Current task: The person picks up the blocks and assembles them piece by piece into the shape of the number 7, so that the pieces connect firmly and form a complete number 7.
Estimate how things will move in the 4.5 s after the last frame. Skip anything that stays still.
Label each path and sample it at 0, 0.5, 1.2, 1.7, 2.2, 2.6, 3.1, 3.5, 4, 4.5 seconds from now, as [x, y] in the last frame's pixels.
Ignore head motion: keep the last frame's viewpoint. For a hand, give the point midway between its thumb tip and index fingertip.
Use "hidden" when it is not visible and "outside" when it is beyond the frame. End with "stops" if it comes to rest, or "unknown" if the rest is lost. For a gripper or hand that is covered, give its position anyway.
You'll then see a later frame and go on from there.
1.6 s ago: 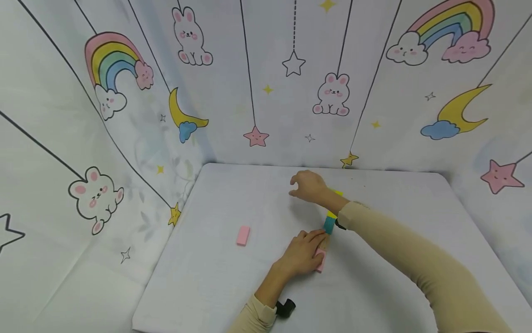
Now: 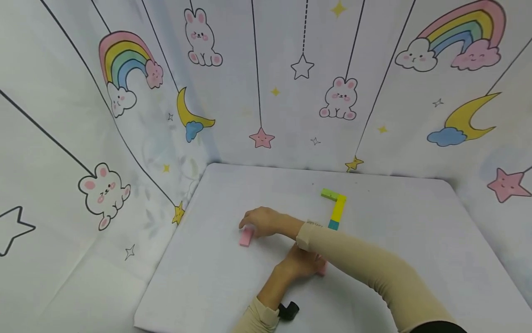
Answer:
pink rectangular block: [247, 237] [247, 235] [258, 221] [273, 206] [281, 199] [287, 196] [294, 194] [298, 191] [301, 189] [304, 188]
right hand: [248, 233] [248, 232] [263, 219] [279, 205] [289, 199] [295, 197] [302, 195] [307, 193] [311, 191] [313, 189]

